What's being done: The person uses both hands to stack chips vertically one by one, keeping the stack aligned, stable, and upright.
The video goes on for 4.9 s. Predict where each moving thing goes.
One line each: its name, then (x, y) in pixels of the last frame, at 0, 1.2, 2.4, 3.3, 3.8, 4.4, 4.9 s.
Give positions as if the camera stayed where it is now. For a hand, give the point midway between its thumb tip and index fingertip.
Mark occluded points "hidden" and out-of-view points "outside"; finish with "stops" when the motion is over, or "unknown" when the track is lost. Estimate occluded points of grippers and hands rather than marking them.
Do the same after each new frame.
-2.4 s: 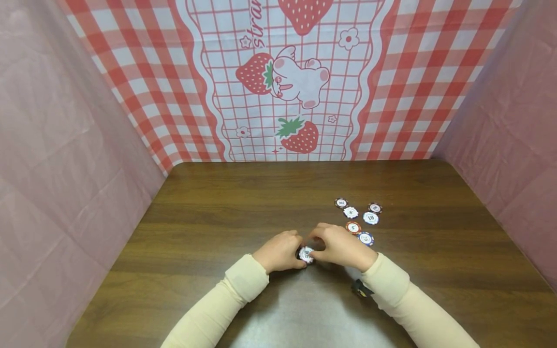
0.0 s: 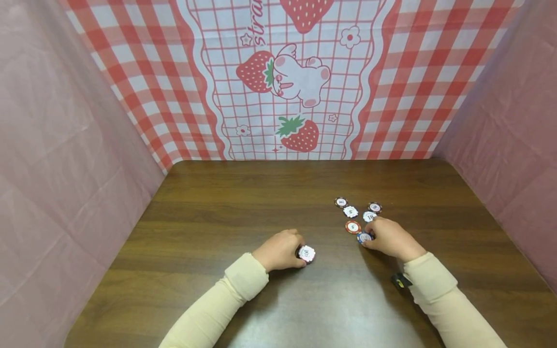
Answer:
dark blue poker chip: (365, 238) (342, 232) (310, 250) stops
right hand: (368, 240) (347, 233) (318, 251) (313, 254) (313, 254) (317, 244) (334, 228)

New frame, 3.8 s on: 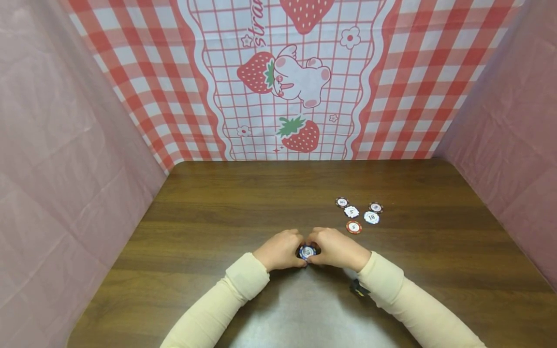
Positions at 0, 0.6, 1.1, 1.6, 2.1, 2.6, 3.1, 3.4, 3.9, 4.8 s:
red poker chip: (353, 227) (353, 227) (353, 227) (353, 227) (353, 227) (354, 227) (353, 226) (348, 226) (334, 228) (313, 246)
right hand: (314, 254) (318, 243) (335, 228) (357, 225) (359, 231) (360, 230) (359, 230) (353, 229) (337, 230) (318, 246)

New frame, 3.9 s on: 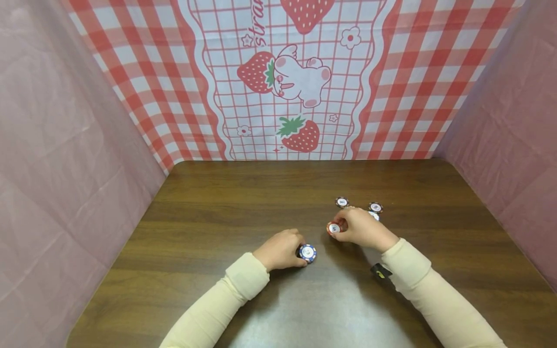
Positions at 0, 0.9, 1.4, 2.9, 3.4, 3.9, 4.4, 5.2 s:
red poker chip: (334, 228) (313, 245) (309, 249) stops
right hand: (337, 229) (318, 246) (314, 250) (322, 236) (346, 220) (365, 211) (374, 211) (377, 221)

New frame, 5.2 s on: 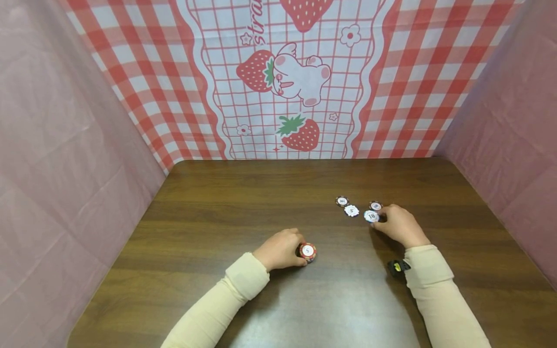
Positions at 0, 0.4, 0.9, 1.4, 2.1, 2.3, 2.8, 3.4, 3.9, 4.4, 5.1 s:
light blue poker chip marked 10: (372, 217) (372, 217) (371, 216) (371, 216) (372, 218) (371, 218) (369, 219) (345, 221) (325, 232) (311, 244) (306, 249)
right hand: (378, 221) (379, 223) (377, 220) (375, 219) (373, 218) (374, 219) (371, 218) (349, 222) (329, 233) (316, 244) (311, 251)

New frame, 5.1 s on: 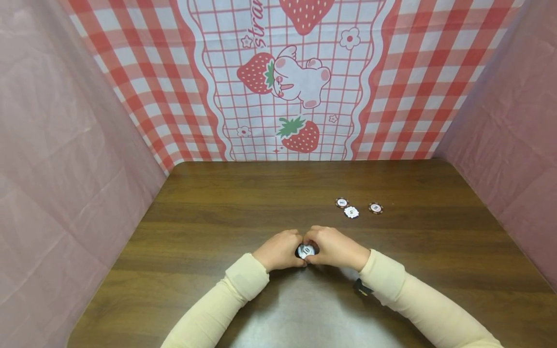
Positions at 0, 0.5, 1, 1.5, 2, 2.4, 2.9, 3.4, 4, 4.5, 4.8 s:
right hand: (311, 252) (313, 252) (314, 253) (312, 247) (333, 220) (357, 206) (376, 202) (380, 210) stops

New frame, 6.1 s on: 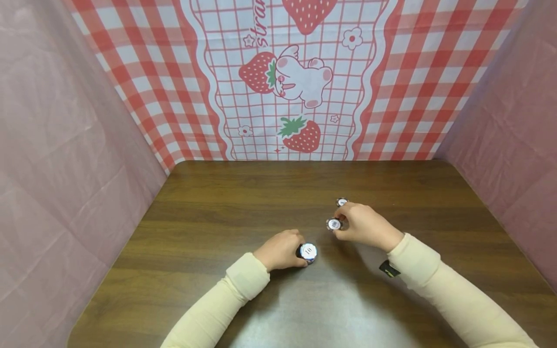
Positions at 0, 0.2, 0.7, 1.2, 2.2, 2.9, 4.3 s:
black poker chip: (334, 224) (327, 229) (316, 242) (310, 247) stops
right hand: (341, 226) (334, 231) (322, 242) (316, 247) (314, 250) (314, 249) (355, 208)

